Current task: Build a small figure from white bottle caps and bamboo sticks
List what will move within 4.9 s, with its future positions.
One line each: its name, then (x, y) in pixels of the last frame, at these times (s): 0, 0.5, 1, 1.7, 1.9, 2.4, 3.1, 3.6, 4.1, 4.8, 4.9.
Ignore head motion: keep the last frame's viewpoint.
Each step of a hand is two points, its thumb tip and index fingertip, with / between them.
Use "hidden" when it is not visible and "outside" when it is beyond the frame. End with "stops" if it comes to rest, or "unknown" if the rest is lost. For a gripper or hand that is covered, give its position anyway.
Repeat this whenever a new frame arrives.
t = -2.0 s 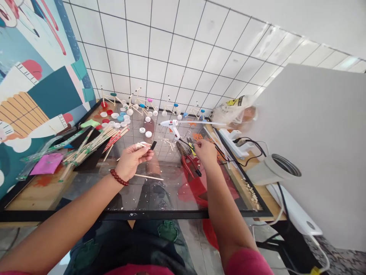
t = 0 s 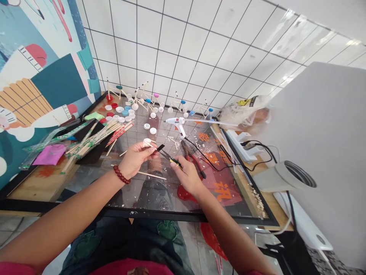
short bamboo stick: (153, 147) (154, 149) (155, 150) (155, 151) (155, 150) (156, 151) (152, 146) (153, 148) (145, 141) stops
small black strip: (160, 149) (160, 151) (161, 152) (161, 153) (161, 153) (161, 155) (158, 148) (159, 151) (150, 145) stops
yellow and green snips: (172, 159) (173, 160) (173, 161) (174, 162) (174, 163) (173, 162) (171, 168) stops
white hot glue gun: (178, 123) (178, 123) (178, 123) (178, 123) (178, 123) (178, 123) (178, 123) (178, 123) (177, 123) (176, 150) (175, 150)
left hand: (158, 149)/(156, 148) (160, 150)/(158, 150) (161, 151)/(160, 151) (162, 152)/(159, 152) (162, 152)/(159, 152) (162, 153)/(160, 153) (157, 149)/(155, 146) (157, 149)/(155, 147) (146, 139)/(145, 135) stops
right hand: (172, 162)/(171, 164) (171, 164)/(170, 166) (171, 164)/(171, 167) (172, 164)/(172, 168) (171, 164)/(171, 168) (171, 164)/(172, 169) (170, 170)/(173, 166) (159, 154)/(156, 153) (173, 127)/(177, 125) (176, 159)/(176, 149) (176, 159)/(176, 149)

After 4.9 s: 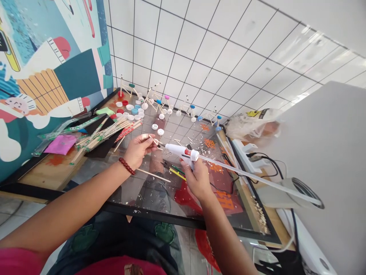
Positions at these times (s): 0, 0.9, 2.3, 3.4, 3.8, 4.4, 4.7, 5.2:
short bamboo stick: (156, 142) (155, 142) (155, 142) (156, 140) (157, 139) (162, 144) (163, 147) (165, 148)
small black strip: (159, 146) (159, 147) (159, 146) (160, 143) (161, 142) (167, 147) (169, 150) (171, 150)
white hot glue gun: (185, 154) (184, 153) (184, 153) (198, 137) (192, 132) (183, 125) stops
left hand: (157, 138)/(155, 137) (157, 139)/(156, 138) (155, 139)/(155, 138) (155, 138)/(153, 137) (156, 138)/(154, 137) (162, 143)/(160, 142) (164, 145)/(162, 144) (164, 145)/(162, 145)
right hand: (183, 162)/(184, 152) (183, 163)/(183, 153) (184, 163)/(182, 155) (194, 146)/(196, 139) unknown

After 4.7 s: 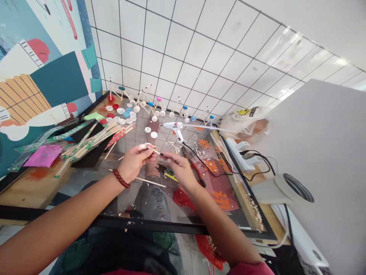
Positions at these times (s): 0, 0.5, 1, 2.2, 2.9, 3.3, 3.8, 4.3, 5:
short bamboo stick: (156, 152) (158, 153) (162, 155) (163, 163) (161, 162) (159, 158) (156, 165) (162, 161) (161, 159)
left hand: (156, 150)/(154, 149) (157, 150)/(155, 150) (161, 156)/(158, 154) (161, 155)/(161, 156) (163, 158)/(162, 157) (158, 153)/(159, 151) (161, 159)/(160, 153) (164, 162)/(162, 161) (161, 161)/(160, 159)
right hand: (167, 160)/(160, 156) (170, 160)/(162, 153) (162, 159)/(160, 156) (163, 163)/(160, 164) (160, 164)/(160, 164) (176, 160)/(172, 164) (165, 161)/(162, 156) (164, 164)/(167, 156) (165, 163)/(165, 155)

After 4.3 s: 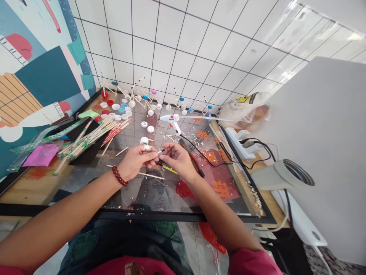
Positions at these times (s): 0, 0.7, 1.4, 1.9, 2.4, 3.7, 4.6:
short bamboo stick: (157, 154) (157, 152) (149, 143) (139, 139) (120, 128) (149, 143) (148, 145)
small black strip: (162, 150) (159, 148) (155, 146) (140, 147) hidden (147, 151) (147, 153)
white hot glue gun: (172, 120) (172, 120) (172, 120) (172, 120) (171, 121) (179, 139) (175, 141)
left hand: (160, 154)/(158, 154) (157, 154)/(156, 152) (151, 141)/(148, 142) (144, 135)/(143, 131) (121, 125)/(120, 122) (151, 146)/(150, 144) (151, 146)/(150, 144)
right hand: (159, 156)/(163, 149) (161, 155)/(161, 148) (161, 167)/(163, 157) (172, 160)/(169, 160) (176, 133)/(181, 128) (177, 150)/(175, 144) (176, 151)/(174, 141)

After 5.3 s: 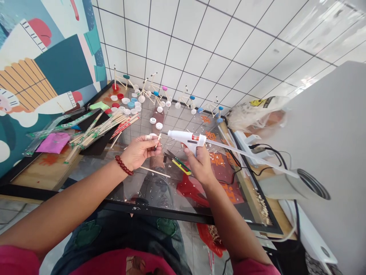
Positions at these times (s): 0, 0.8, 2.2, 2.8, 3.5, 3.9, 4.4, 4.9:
short bamboo stick: (158, 141) (157, 139) (156, 140) (156, 138) (156, 135) (157, 139) (172, 138) (190, 132)
white hot glue gun: (189, 139) (189, 138) (187, 141) (193, 132) (179, 117) stops
left hand: (160, 142)/(159, 140) (156, 141)/(160, 138) (159, 143)/(155, 139) (156, 142)/(154, 139) (157, 141)/(155, 135) (159, 141)/(156, 139) (162, 146)/(162, 144) (164, 157)/(163, 158)
right hand: (185, 149)/(183, 140) (185, 148)/(183, 140) (182, 149)/(181, 141) (189, 139)/(190, 131) (175, 126)/(177, 119) (181, 129)/(181, 125) (171, 142)/(170, 143) (186, 137)/(185, 137)

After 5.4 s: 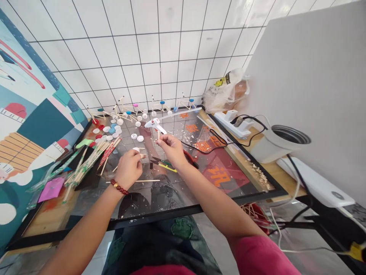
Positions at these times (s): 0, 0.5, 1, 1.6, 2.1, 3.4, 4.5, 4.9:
short bamboo stick: (158, 135) (158, 137) (154, 142) (153, 147) (153, 148) (145, 151) stops
small black offcut: (152, 166) (148, 161) (145, 155) (144, 150) (145, 148) (141, 152) stops
left hand: (140, 161)/(145, 157) (152, 165)/(151, 164) (145, 155)/(140, 149) (142, 151)/(140, 146) (143, 151)/(141, 149) (143, 153)/(143, 152) (145, 156)/(145, 151) (145, 156)/(145, 153)
right hand: (157, 141)/(158, 141) (157, 141)/(158, 142) (154, 146)/(155, 146) (145, 151)/(149, 154) (145, 151)/(149, 154) (150, 151)/(148, 152) stops

